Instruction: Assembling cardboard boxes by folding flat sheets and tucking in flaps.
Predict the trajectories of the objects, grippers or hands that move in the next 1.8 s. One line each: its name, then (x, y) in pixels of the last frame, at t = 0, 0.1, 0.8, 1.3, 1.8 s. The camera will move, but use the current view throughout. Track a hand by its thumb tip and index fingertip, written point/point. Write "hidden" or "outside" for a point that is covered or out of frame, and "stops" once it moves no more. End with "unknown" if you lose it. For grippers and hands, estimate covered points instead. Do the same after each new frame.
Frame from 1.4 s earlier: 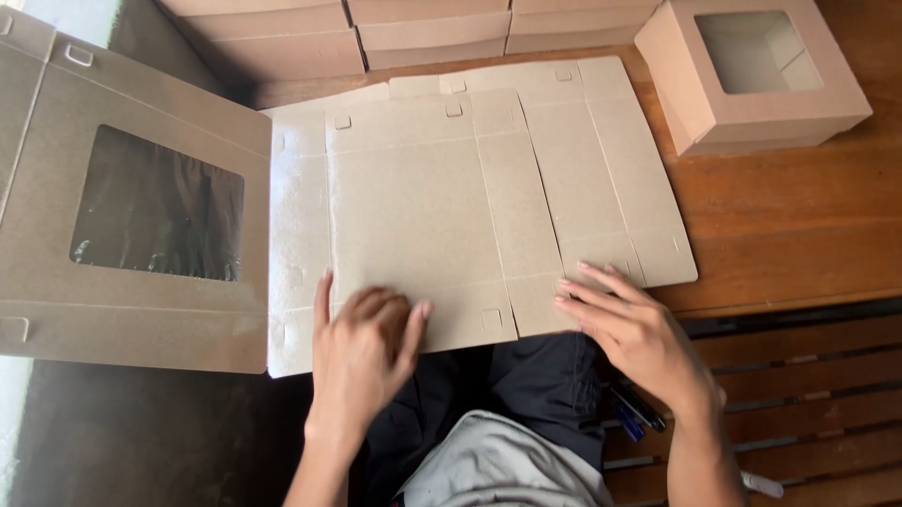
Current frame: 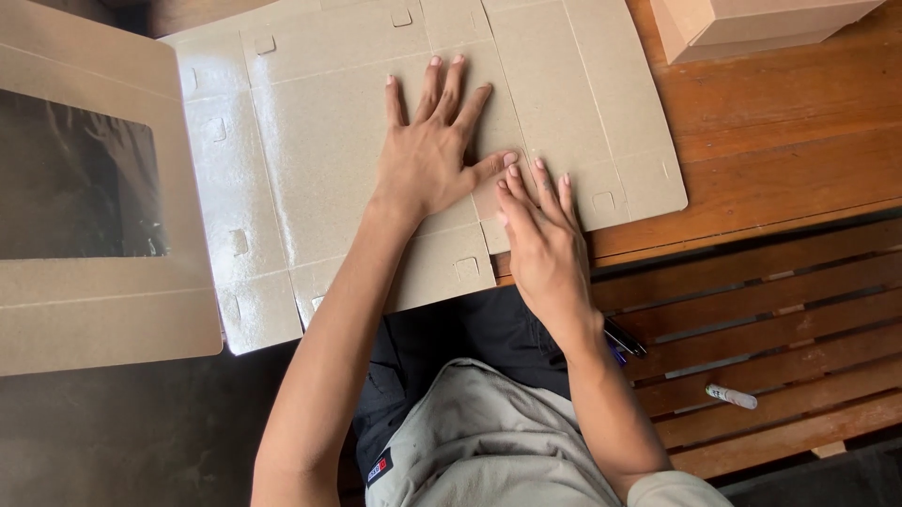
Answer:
right hand: (496, 224)/(497, 184) (467, 267)/(496, 188) (450, 285)/(465, 220) (483, 275)/(501, 221) (440, 247)/(507, 218)

